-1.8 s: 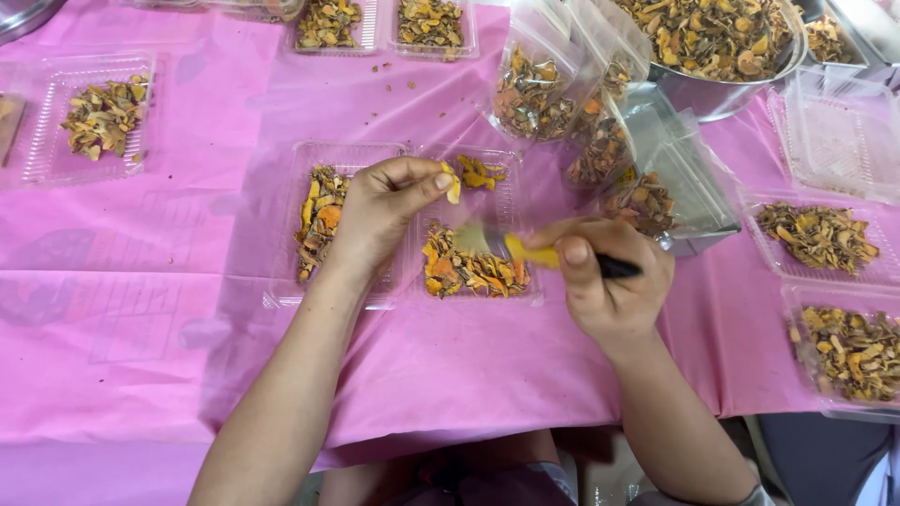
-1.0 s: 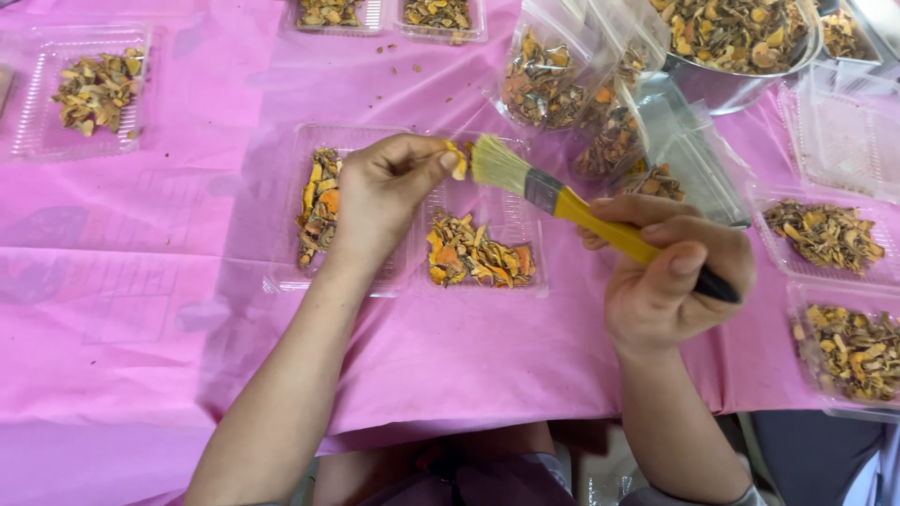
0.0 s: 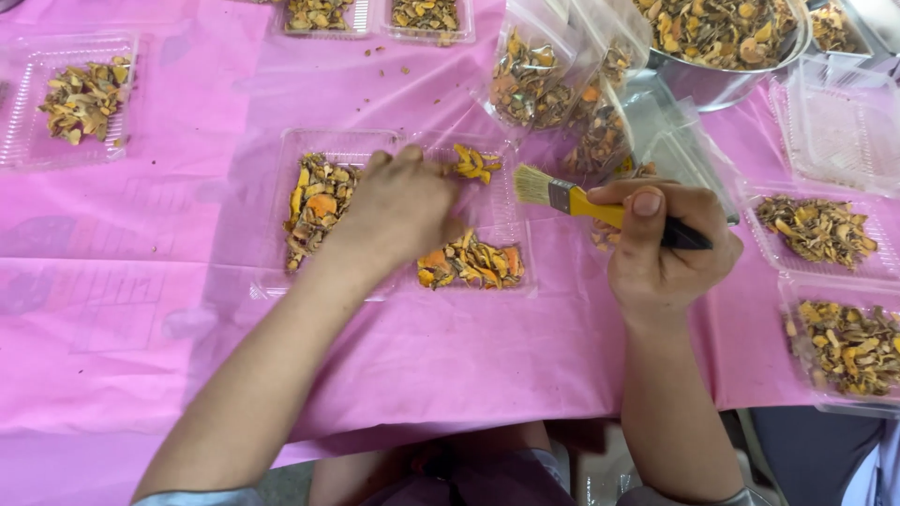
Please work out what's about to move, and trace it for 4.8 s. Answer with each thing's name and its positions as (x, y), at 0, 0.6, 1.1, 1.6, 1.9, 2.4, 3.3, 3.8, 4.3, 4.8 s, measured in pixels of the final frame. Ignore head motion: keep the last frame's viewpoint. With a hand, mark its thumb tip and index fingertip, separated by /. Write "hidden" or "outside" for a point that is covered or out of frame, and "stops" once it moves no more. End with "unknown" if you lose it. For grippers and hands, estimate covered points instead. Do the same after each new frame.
yellow and black paintbrush: (607, 211) (539, 250) (585, 238) (548, 208) (546, 191) (517, 232) (585, 191) (564, 203) (559, 205) (560, 210)
small tan dried root slice: hidden hidden (462, 196) (449, 167) (440, 161) (439, 161) (444, 167) stops
left hand: (455, 217)/(443, 208) (463, 223)/(475, 189) (460, 215)/(472, 181) (444, 188)/(454, 136) (439, 177)/(455, 155) (443, 181)/(450, 153) (444, 207)/(434, 197) (448, 256)/(446, 239) (450, 239)/(450, 236) (454, 221)/(467, 209)
right hand: (651, 186)/(633, 208) (603, 250)/(588, 257) (635, 267)/(618, 250) (607, 207)/(595, 207) (608, 227)/(594, 222) (538, 206)/(530, 223) (620, 161)/(594, 180) (589, 168)/(575, 189) (578, 177)/(568, 197) (575, 181)/(567, 202)

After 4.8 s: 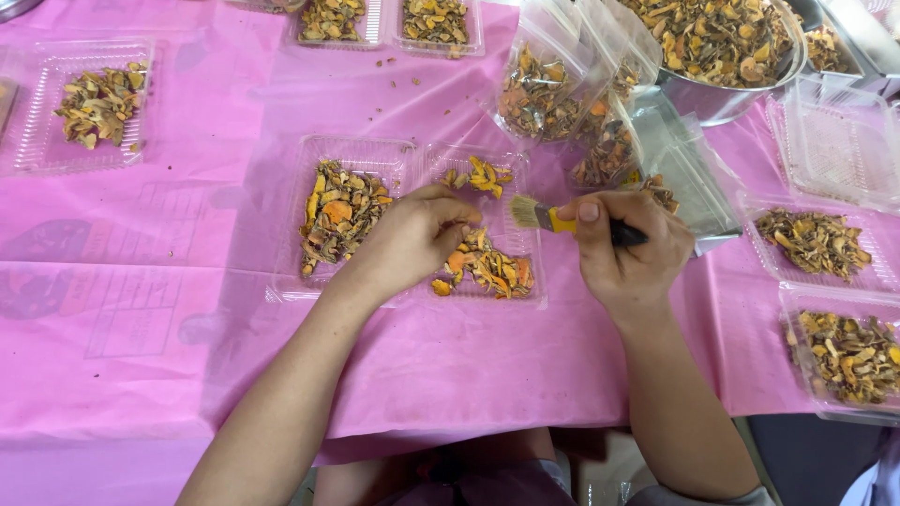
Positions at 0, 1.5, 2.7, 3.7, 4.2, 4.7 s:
yellow and black paintbrush: (574, 221) (573, 226) (562, 248) (560, 238) (510, 247) (532, 240)
left hand: (466, 230)/(478, 218) (471, 269)/(467, 262) (450, 192)/(437, 137) (445, 188)/(454, 159) (437, 189)/(425, 143) (439, 190)/(434, 142)
right hand: (589, 193)/(581, 214) (598, 202)/(583, 214) (601, 280)/(592, 264) (616, 251)/(609, 240) (543, 268)/(539, 262) (569, 260)/(556, 249)

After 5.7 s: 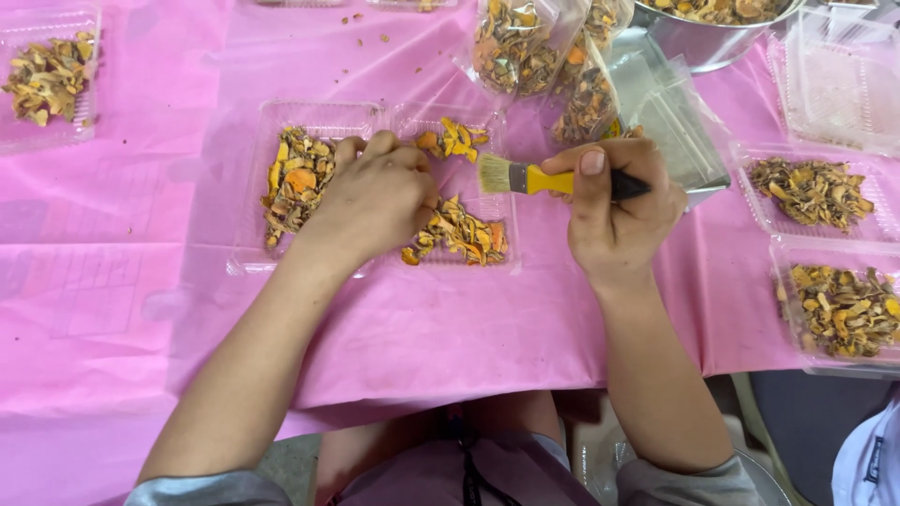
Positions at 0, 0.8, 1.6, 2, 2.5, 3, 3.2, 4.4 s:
yellow and black paintbrush: (560, 181) (522, 201) (523, 204) (530, 175) (560, 198) (575, 195) (558, 203) (494, 226)
long narrow dried root slice: hidden (433, 210) (426, 180) (435, 170) (432, 156) (422, 138) (422, 138) hidden
left hand: (427, 214)/(426, 209) (424, 212)/(423, 203) (417, 168)/(422, 178) (414, 150)/(422, 153) (420, 140)/(426, 149) (422, 178)/(414, 160) (400, 229)/(398, 235) (412, 164)/(416, 171)
right hand: (603, 150)/(571, 166) (546, 171)/(535, 185) (565, 171)/(559, 181) (598, 181)/(589, 180) (616, 178)/(603, 186) (637, 176)/(628, 180) (612, 184)/(608, 182) (530, 244)/(529, 237)

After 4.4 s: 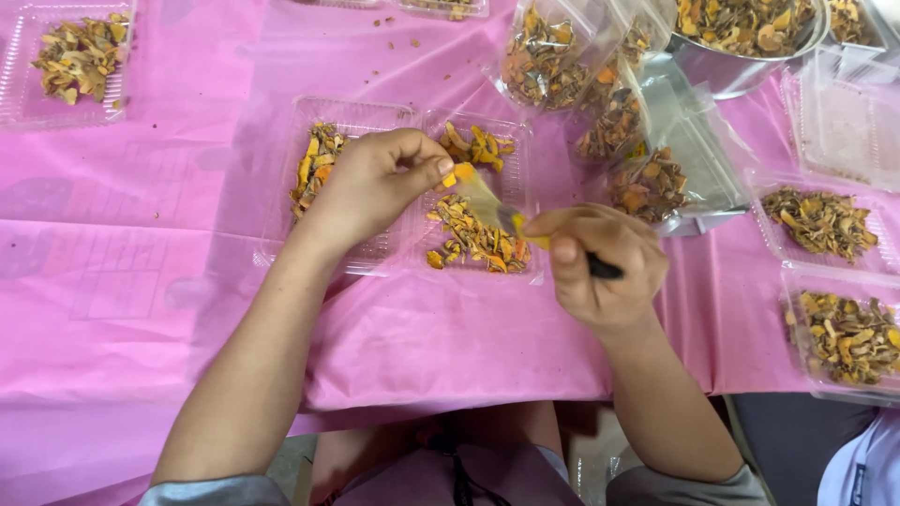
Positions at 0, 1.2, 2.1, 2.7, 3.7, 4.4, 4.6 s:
yellow and black paintbrush: (534, 232) (525, 237) (545, 231) (653, 198) (557, 232) (538, 224) (554, 220)
bright yellow-orange dried root slice: (458, 173) (448, 190) (447, 181) hidden hidden hidden hidden
left hand: (446, 165)/(448, 172) (434, 198)/(465, 134) (434, 188)/(460, 118) (442, 131)/(446, 135) (453, 163)/(471, 157) (441, 156)/(457, 153) (464, 161)/(485, 152)
right hand: (573, 251)/(567, 245) (571, 252)/(563, 251) (584, 251)/(570, 240) (722, 199)/(706, 194) (600, 235)/(590, 234) (570, 270)/(566, 256) (575, 228)/(568, 234)

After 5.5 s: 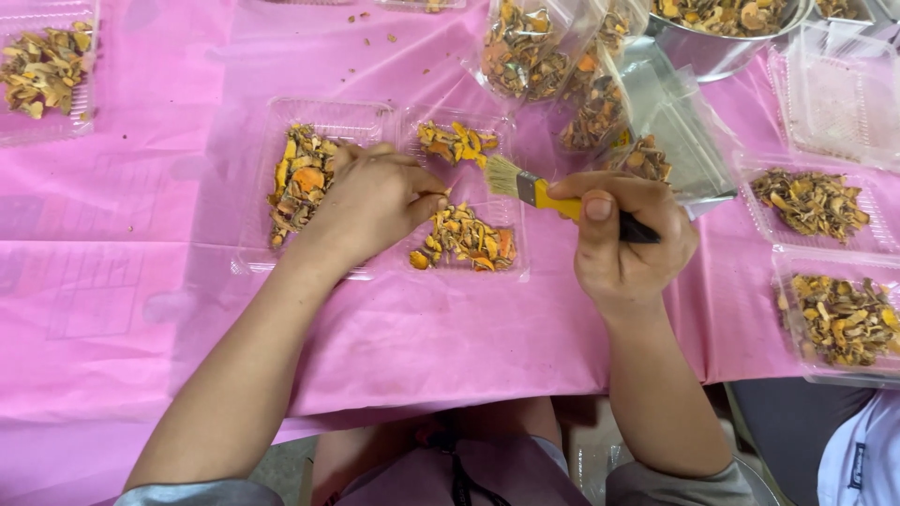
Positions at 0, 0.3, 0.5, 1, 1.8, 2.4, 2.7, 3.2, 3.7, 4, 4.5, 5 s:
yellow and black paintbrush: (565, 202) (571, 199) (554, 217) (543, 202) (566, 212) (585, 186) (578, 188) (558, 191) (563, 197) (565, 215) (534, 224) (586, 203)
small golden dried root slice: hidden (448, 176) (442, 158) (427, 153) (430, 158) hidden hidden hidden hidden hidden hidden hidden
triangular dried root slice: hidden hidden hidden hidden hidden hidden hidden hidden (457, 183) (446, 165) (443, 155) (456, 176)
left hand: (443, 204)/(443, 203) (445, 172)/(449, 157) (440, 157)/(444, 149) (436, 153)/(441, 139) (430, 156)/(435, 140) (404, 121)/(417, 138) (471, 200)/(432, 188) (442, 219)/(441, 217) (445, 194)/(464, 178) (440, 176)/(452, 161) (446, 167)/(450, 148) (449, 187)/(461, 168)
right hand: (599, 198)/(600, 194) (648, 229)/(632, 208) (615, 208)/(597, 207) (619, 222)/(604, 213) (627, 247)/(603, 219) (625, 175)/(618, 180) (618, 180)/(612, 181) (593, 181)/(592, 185) (610, 197)/(603, 195) (619, 218)/(596, 216) (572, 212)/(559, 214) (657, 196)/(631, 197)

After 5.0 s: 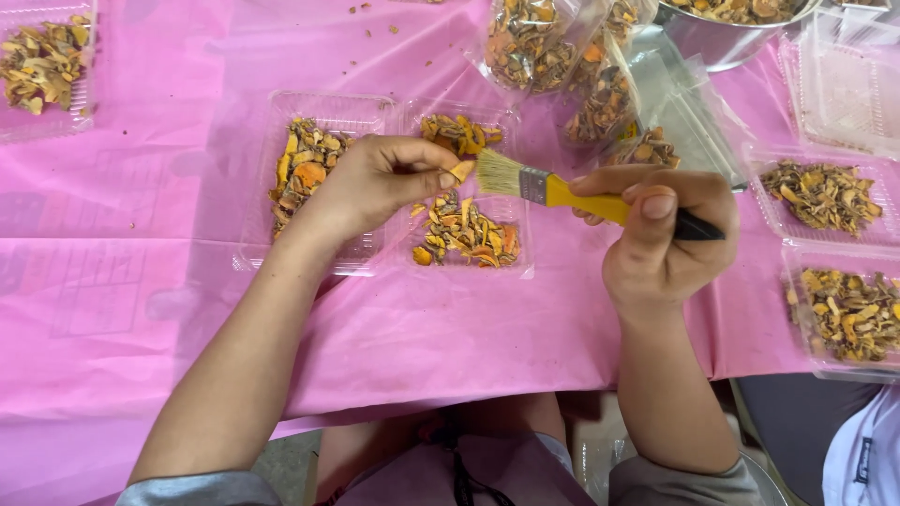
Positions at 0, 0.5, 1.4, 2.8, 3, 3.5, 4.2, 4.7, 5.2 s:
yellow and black paintbrush: (593, 200) (591, 198) (544, 206) (608, 177) (605, 174) (561, 213) (602, 190) (605, 178) (598, 184)
left hand: (453, 182)/(465, 163) (446, 168)/(459, 163) (443, 153)/(443, 108) (453, 225)/(435, 208) (444, 208)/(432, 211) (443, 146)/(453, 135) (444, 139)/(453, 131) (485, 197)/(446, 190) (454, 202)/(451, 214)
right hand: (667, 193)/(640, 193) (652, 190)/(642, 190) (620, 228)/(605, 209) (661, 165)/(651, 169) (658, 160)/(651, 168) (624, 202)/(601, 208) (654, 181)/(625, 189) (653, 158)/(646, 170) (644, 162)/(643, 170)

